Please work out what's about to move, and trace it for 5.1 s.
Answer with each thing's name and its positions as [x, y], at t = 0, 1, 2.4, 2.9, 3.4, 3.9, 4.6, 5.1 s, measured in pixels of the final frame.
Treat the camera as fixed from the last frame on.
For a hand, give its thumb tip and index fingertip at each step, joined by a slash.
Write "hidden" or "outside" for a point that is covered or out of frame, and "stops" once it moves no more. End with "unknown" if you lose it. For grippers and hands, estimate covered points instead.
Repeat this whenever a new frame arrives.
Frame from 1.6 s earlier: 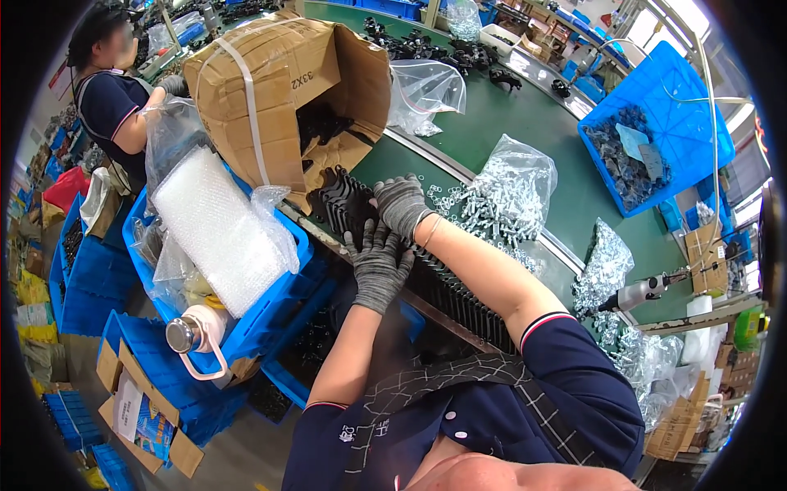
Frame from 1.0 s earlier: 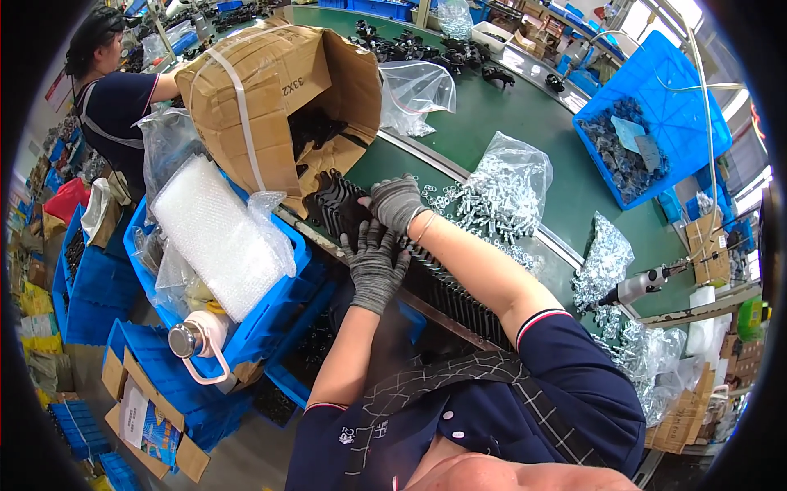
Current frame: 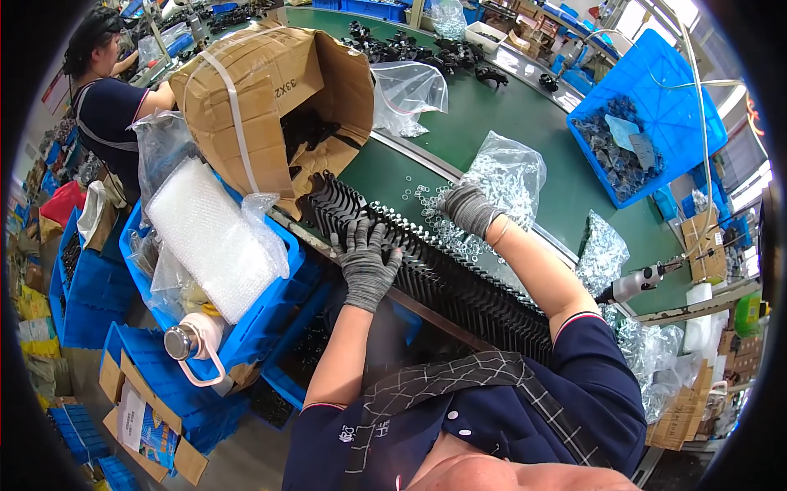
small silver metal nuts: [439, 203] [437, 205] [359, 201] [360, 202] [357, 189] hidden hidden hidden
right hand: [452, 208]/[448, 207] [445, 211]/[446, 205] [366, 204]/[366, 194] [355, 205]/[366, 188] [362, 203]/[365, 189] [384, 200]/[390, 193] [450, 201]/[446, 199] [449, 206]/[445, 202]

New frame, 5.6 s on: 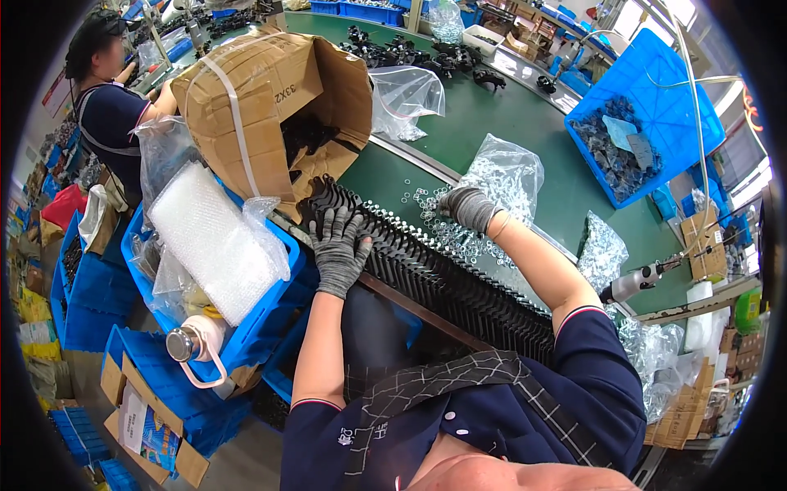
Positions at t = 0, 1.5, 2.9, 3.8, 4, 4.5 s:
small silver metal nuts: [439, 207] [374, 192] [356, 193] [353, 193] [350, 201] [347, 197]
right hand: [444, 214]/[443, 212] [377, 193]/[374, 187] [362, 199]/[363, 195] [354, 202]/[362, 187] [353, 205]/[360, 190] [349, 199]/[362, 190]

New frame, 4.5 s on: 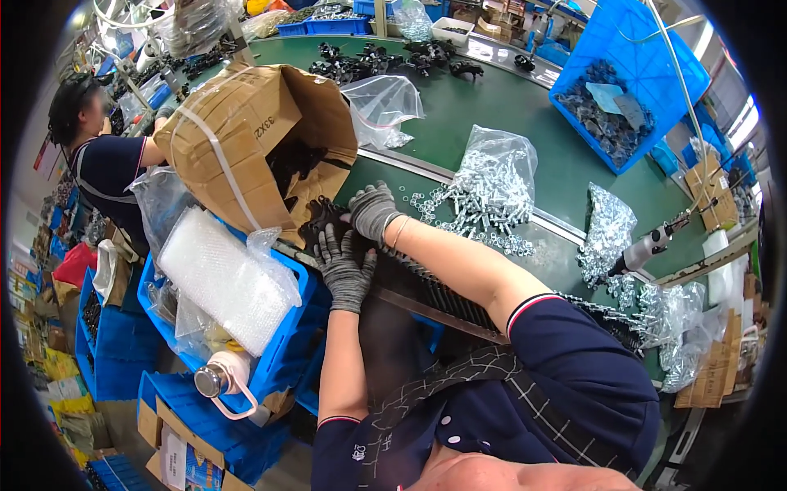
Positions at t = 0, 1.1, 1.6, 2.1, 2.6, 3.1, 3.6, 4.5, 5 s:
small silver metal nuts: hidden [419, 216] [408, 204] [345, 203] [343, 206] [343, 212] [343, 208] hidden hidden
small silver metal nuts: hidden hidden hidden hidden hidden hidden hidden [408, 186] [373, 195]
right hand: [348, 216]/[359, 206] [430, 225]/[424, 221] [417, 215]/[415, 207] [352, 210]/[352, 204] [353, 210]/[356, 206] [353, 215]/[352, 201] [344, 211]/[354, 198] [413, 186]/[413, 184] [404, 188]/[401, 184]

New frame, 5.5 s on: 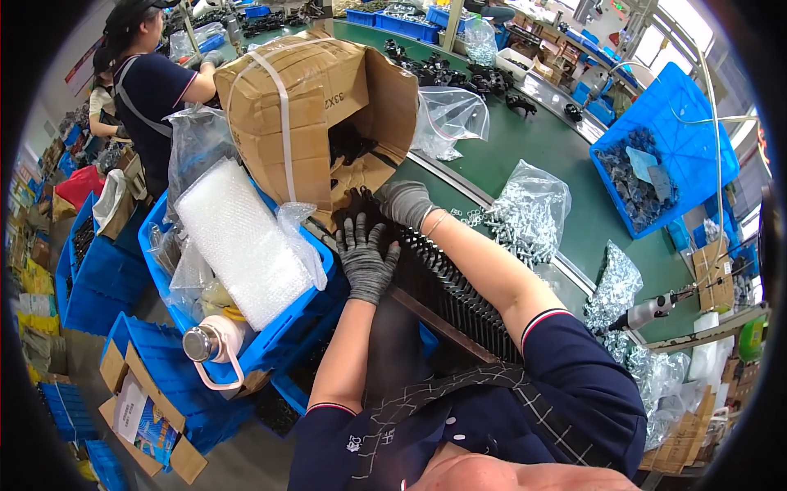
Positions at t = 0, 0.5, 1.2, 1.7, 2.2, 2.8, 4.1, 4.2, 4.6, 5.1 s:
right hand: [385, 206]/[387, 201] [381, 205]/[386, 198] [376, 208]/[383, 194] [384, 212]/[387, 196] [386, 208]/[384, 196] [385, 204]/[385, 197] [377, 205]/[383, 194] [381, 205]/[389, 195] [494, 241]/[491, 236] [480, 235]/[477, 227]

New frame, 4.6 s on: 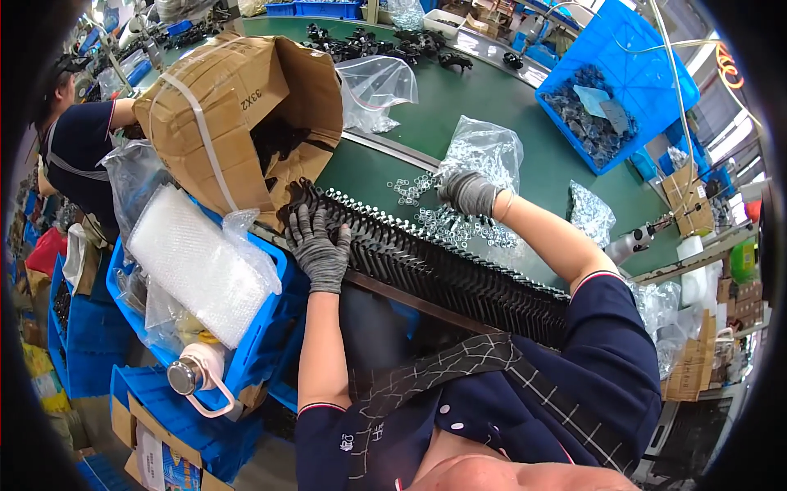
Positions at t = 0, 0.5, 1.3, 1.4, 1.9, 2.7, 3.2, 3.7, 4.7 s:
right hand: [449, 203]/[445, 198] [434, 200]/[429, 193] [426, 200]/[430, 195] [429, 200]/[435, 195] [335, 184]/[340, 178] [326, 185]/[327, 182] [321, 195]/[324, 179] [318, 194]/[324, 179] [439, 184]/[440, 179]

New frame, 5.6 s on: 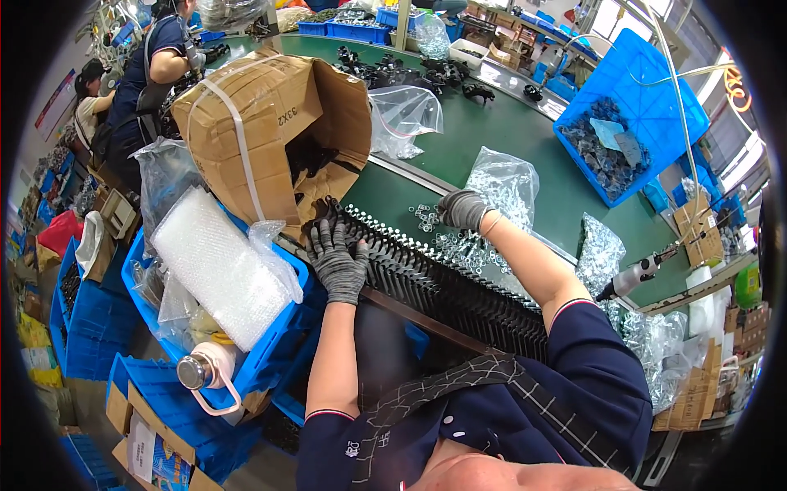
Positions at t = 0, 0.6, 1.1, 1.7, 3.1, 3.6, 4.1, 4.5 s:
right hand: [446, 216]/[445, 212] [343, 195]/[344, 190] [339, 206]/[341, 203] [334, 208]/[341, 199] [450, 208]/[448, 203] [460, 214]/[457, 212] [456, 224]/[453, 219] [461, 218]/[457, 215]

